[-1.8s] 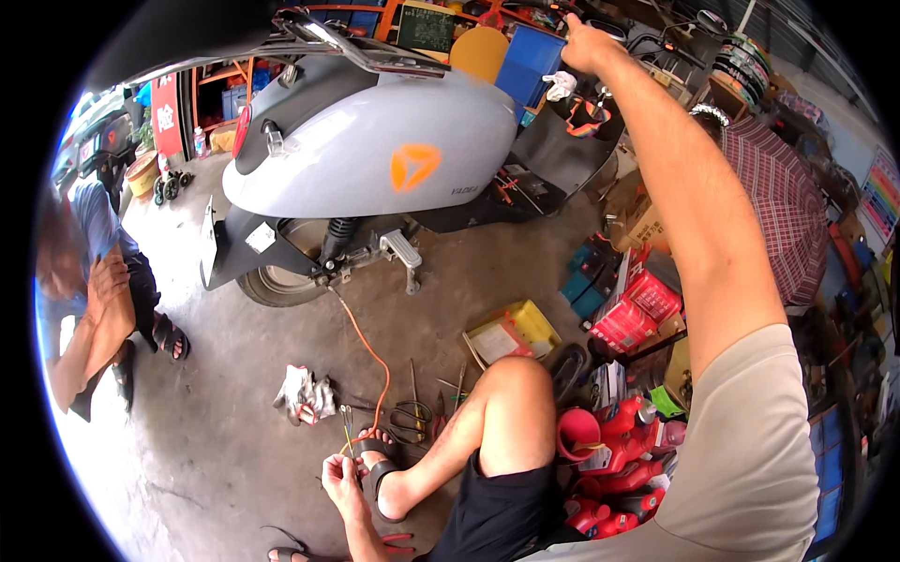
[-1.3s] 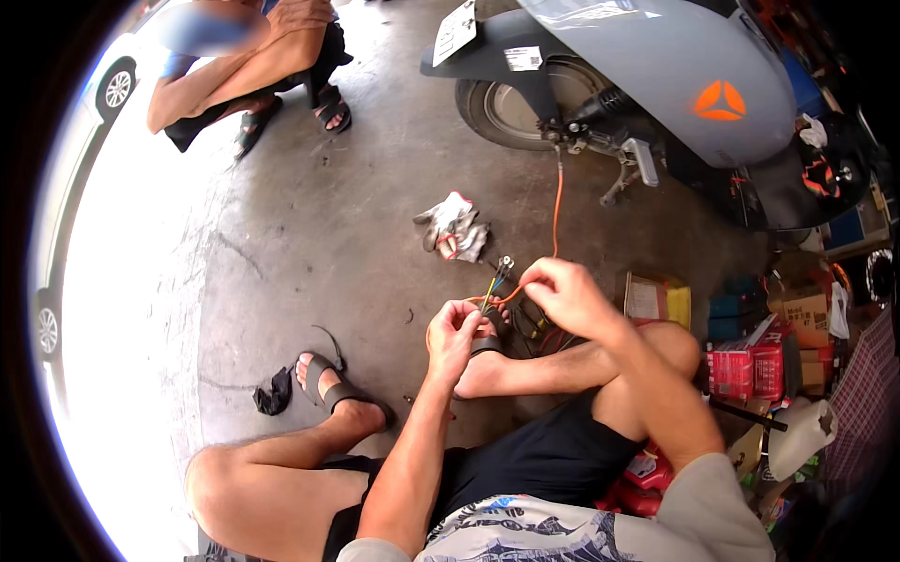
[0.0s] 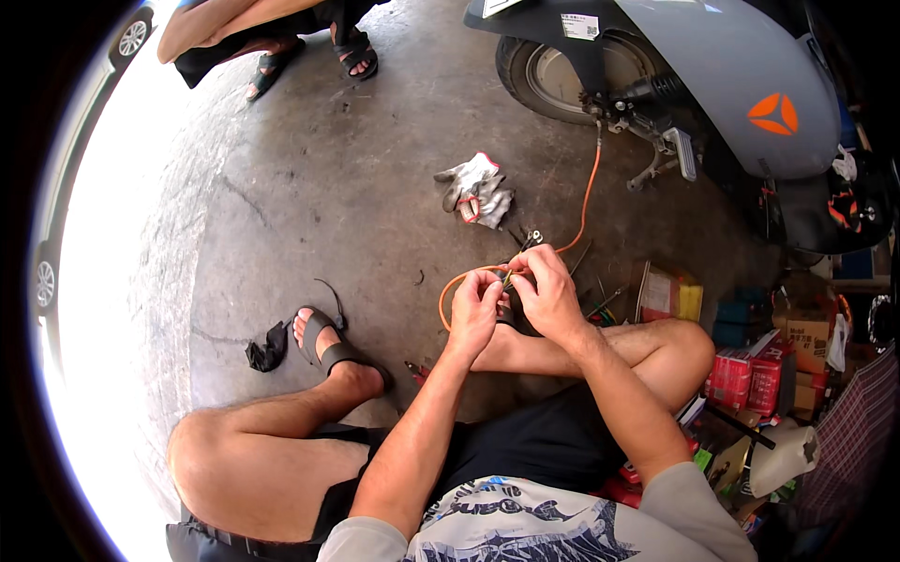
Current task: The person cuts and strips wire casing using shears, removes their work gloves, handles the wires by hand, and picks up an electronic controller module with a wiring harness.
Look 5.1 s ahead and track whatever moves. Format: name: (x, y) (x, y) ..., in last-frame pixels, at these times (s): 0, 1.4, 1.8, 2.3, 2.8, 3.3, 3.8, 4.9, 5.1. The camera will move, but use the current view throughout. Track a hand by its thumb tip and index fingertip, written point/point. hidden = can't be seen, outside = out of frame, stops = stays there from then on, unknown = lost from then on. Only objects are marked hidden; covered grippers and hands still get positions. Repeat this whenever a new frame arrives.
left hand: (497, 281)/(498, 280) (507, 289)/(505, 285) (511, 290)/(508, 286) (511, 291)/(506, 286) (514, 291)/(510, 286) (519, 291)/(513, 287) (516, 289)/(511, 284) (517, 285)/(515, 280) (519, 288)/(516, 277)
right hand: (518, 276)/(520, 268) (529, 277)/(532, 282) (526, 284)/(529, 277) (531, 275)/(532, 266) (530, 281)/(534, 284) (531, 286)/(533, 280) (541, 273)/(538, 264) (533, 282)/(534, 273) (535, 278)/(538, 276)

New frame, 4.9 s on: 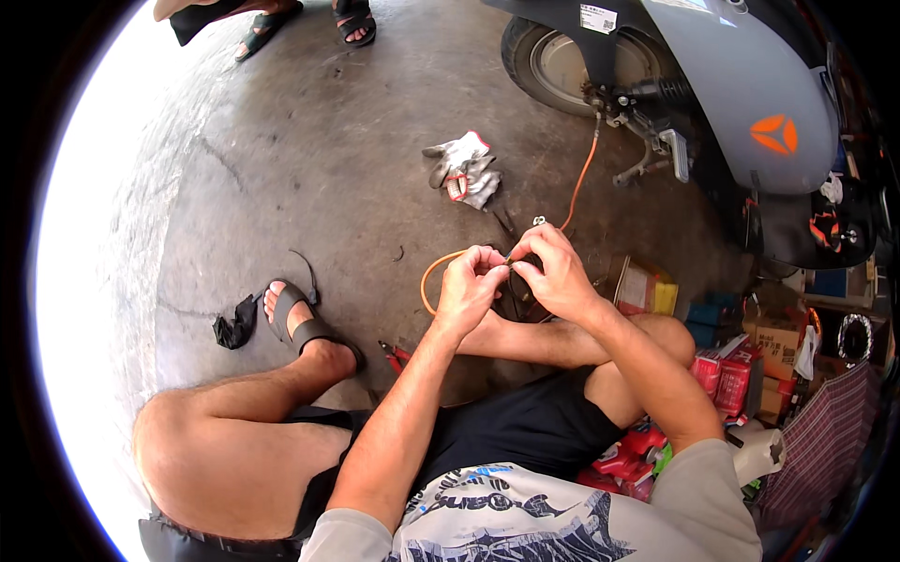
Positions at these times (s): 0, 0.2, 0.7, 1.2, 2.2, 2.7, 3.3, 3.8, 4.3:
left hand: (505, 268)/(502, 263) (507, 271)/(505, 259) (498, 270)/(498, 261) (495, 273)/(494, 271) (498, 271)/(497, 268) (495, 269)/(493, 266) (492, 265)/(492, 264) (472, 257)/(471, 256) (471, 256)/(472, 257)
right hand: (523, 266)/(524, 257) (526, 261)/(530, 259) (512, 270)/(516, 271) (510, 280)/(509, 286) (515, 274)/(517, 273) (511, 275)/(509, 279) (524, 264)/(524, 268) (480, 262)/(483, 258) (483, 263)/(484, 267)

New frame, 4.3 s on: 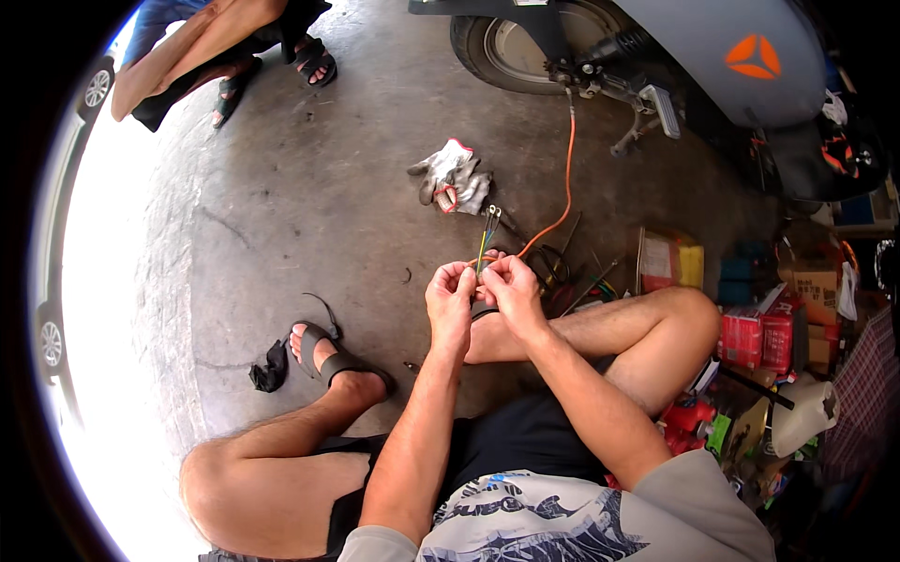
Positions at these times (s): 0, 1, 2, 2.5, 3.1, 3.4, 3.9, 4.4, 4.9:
orange motor cable with colored wire ends: (554, 226) (549, 226) (575, 222) (580, 214) (577, 218) (577, 217) (577, 214) (507, 249) (523, 232)
white electronic module with wiring harness: hidden hidden hidden (591, 321) (587, 323) (596, 322) (639, 280) (587, 203) (451, 278)
left hand: (470, 266)/(471, 267) (477, 268)/(476, 267) (421, 264)/(416, 263) (431, 271)/(425, 268) (436, 277)/(431, 274) (440, 280)/(435, 277) (455, 289)/(450, 285) (471, 292)/(470, 286) (414, 254)/(438, 250)
right hand: (484, 270)/(486, 274) (493, 261)/(494, 259) (734, 227)/(729, 220) (635, 328)/(636, 325) (596, 322)/(593, 331) (604, 322)/(599, 324) (640, 278)/(639, 278) (583, 155)/(576, 156) (443, 238)/(443, 241)

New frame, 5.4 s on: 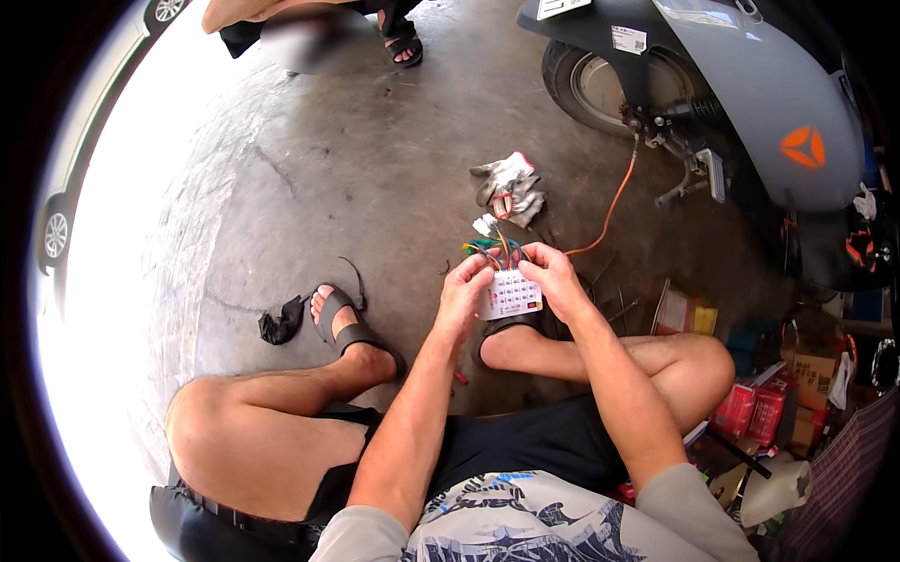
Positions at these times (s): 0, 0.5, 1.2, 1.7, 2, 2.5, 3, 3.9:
left hand: (493, 269)/(500, 253) (497, 273)/(495, 266) (507, 280)/(503, 264) stops
right hand: (519, 265)/(513, 257) (530, 249)/(520, 246) stops

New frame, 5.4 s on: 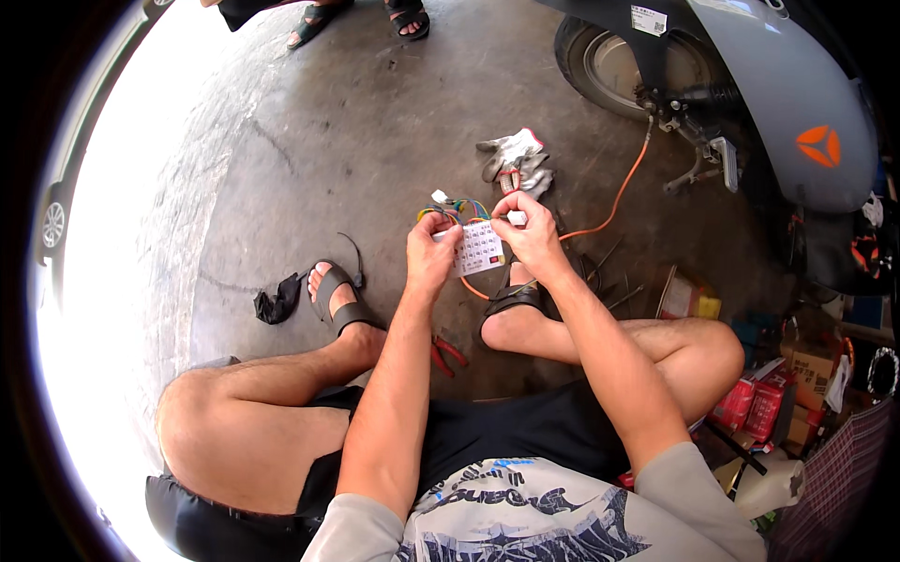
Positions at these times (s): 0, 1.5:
white electronic module with wiring harness: (477, 246) (412, 238)
left hand: (461, 228)/(456, 220) (437, 230)/(440, 237)
right hand: (494, 222)/(497, 216) (452, 246)/(441, 232)

